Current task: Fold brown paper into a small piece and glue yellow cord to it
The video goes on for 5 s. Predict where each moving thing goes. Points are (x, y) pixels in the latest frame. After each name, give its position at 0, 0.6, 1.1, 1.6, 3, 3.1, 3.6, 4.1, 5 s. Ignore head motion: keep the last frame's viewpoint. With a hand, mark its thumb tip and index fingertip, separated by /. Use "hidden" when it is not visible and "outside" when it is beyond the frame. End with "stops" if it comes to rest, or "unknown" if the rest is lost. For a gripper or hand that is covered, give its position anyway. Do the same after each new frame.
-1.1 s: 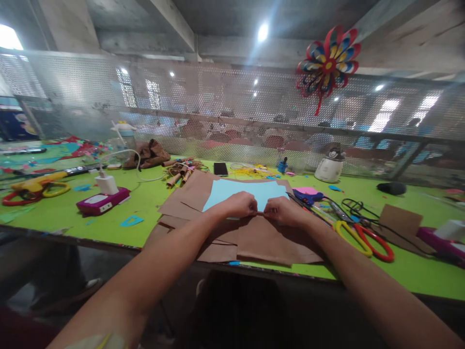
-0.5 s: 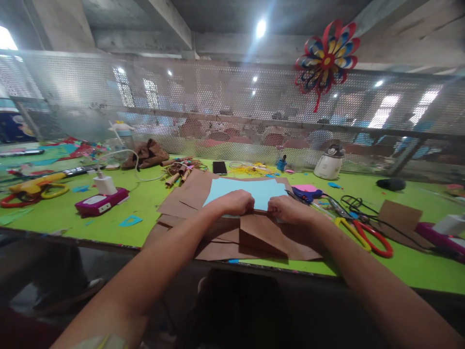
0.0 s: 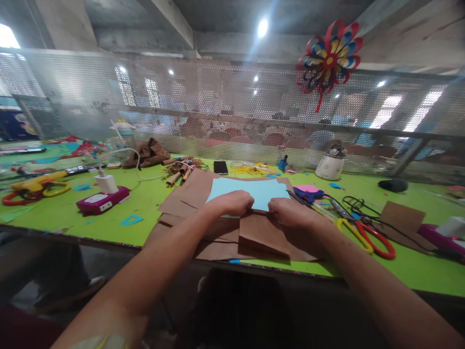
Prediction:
small folded brown paper: (262, 234) (262, 233) (249, 229) (249, 229) (263, 231) (264, 232) (262, 225) (264, 223) (260, 215)
left hand: (211, 211)/(216, 212) (216, 214)/(216, 214) (223, 199)/(212, 208) (224, 200)/(217, 208) (228, 205)/(224, 210) (229, 204)/(223, 210) (226, 200)/(215, 208) (224, 198)/(213, 205) (217, 190)/(215, 195)
right hand: (247, 218)/(244, 218) (244, 217)/(243, 219) (236, 210)/(235, 212) (233, 205)/(230, 206) (235, 205)/(236, 212) (234, 204)/(237, 212) (240, 199)/(246, 207) (244, 197)/(249, 204) (247, 190)/(251, 199)

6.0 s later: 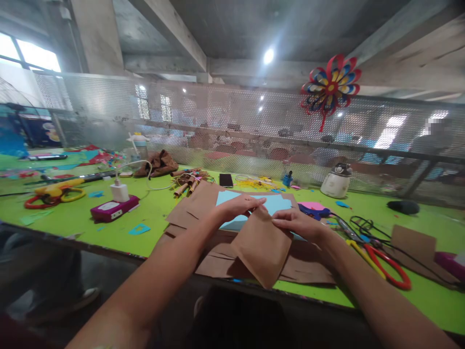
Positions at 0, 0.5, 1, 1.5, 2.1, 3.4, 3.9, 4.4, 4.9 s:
small folded brown paper: (262, 244) (267, 252) (270, 256) (269, 255) (269, 253) (269, 252) (270, 244) (274, 243) (276, 247)
left hand: (232, 202)/(234, 212) (232, 221)/(230, 223) (229, 230)/(231, 229) (231, 231)/(230, 230) (218, 229)/(226, 231) (219, 231)/(222, 229) (226, 222)/(228, 223) (236, 218)/(228, 225) (240, 219)/(230, 226)
right hand: (242, 223)/(239, 228) (239, 223)/(241, 230) (237, 230)/(235, 231) (236, 230)/(236, 233) (251, 234)/(250, 237) (251, 231)/(246, 232) (249, 216)/(240, 216) (246, 215)/(240, 212) (243, 211)/(244, 220)

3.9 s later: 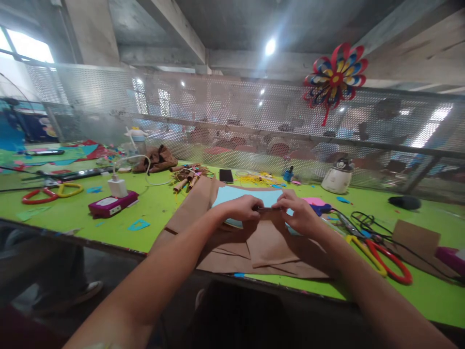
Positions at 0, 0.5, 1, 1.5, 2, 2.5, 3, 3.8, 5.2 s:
small folded brown paper: (271, 239) (276, 239) (277, 243) (276, 241) (278, 245) (281, 243) (280, 230) (268, 195) (268, 261)
left hand: (226, 218)/(228, 218) (237, 214)/(228, 221) (241, 215)/(231, 222) (239, 215)/(236, 221) (241, 217)/(236, 223) (238, 220)/(230, 224) (236, 206)/(226, 214) unknown
right hand: (250, 212)/(241, 212) (247, 211)/(241, 207) (244, 207)/(245, 216) (245, 209)/(242, 213) (243, 214)/(245, 220) (248, 211)/(252, 217) (254, 199)/(254, 207) (250, 205)/(256, 214) (236, 229)/(237, 234)

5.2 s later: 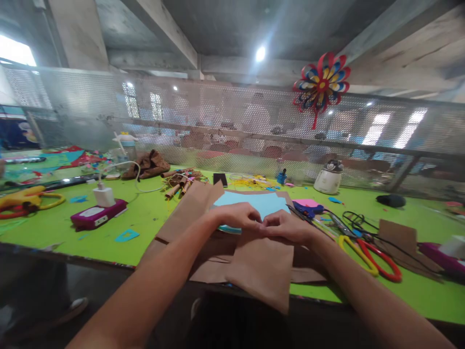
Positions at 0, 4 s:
small folded brown paper: (263, 267) (256, 239)
left hand: (232, 229)/(229, 230) (208, 294)/(215, 256)

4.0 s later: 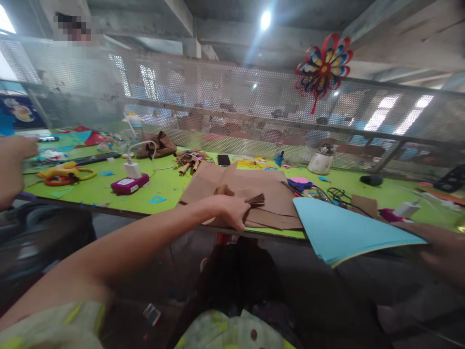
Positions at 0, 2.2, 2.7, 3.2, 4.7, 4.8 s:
small folded brown paper: (247, 199) hidden hidden (251, 186) (257, 177) (258, 179)
light blue paper sheets: hidden (239, 224) (240, 201) (252, 204) hidden hidden
stack of large brown paper sheets: (240, 197) (244, 174) (253, 174) (242, 181) (230, 190) (230, 190)
left hand: (213, 231)/(216, 212) (209, 179)/(212, 179) (213, 181)/(217, 179) (216, 198)/(214, 200) (222, 172)/(223, 170) (224, 172)/(224, 171)

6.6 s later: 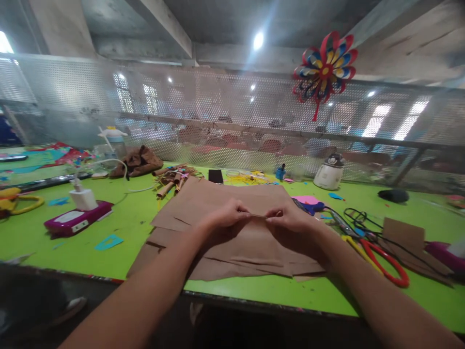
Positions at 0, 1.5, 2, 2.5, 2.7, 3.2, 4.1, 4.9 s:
small folded brown paper: (257, 240) (260, 243) (259, 243) (260, 245) (256, 245) (247, 241) (250, 238) (261, 235)
left hand: (220, 219)/(212, 227) (208, 232)/(211, 234) (206, 231)/(209, 232) (208, 232)/(210, 232) (211, 228)/(210, 229) (217, 214)/(212, 224) (217, 219)/(214, 225) (224, 216)/(227, 218)
right hand: (236, 221)/(235, 227) (240, 229)/(235, 231) (235, 231)/(236, 234) (236, 232)/(237, 233) (237, 234)/(234, 235) (231, 222)/(225, 225) (231, 214)/(225, 207) (233, 216)/(229, 216)

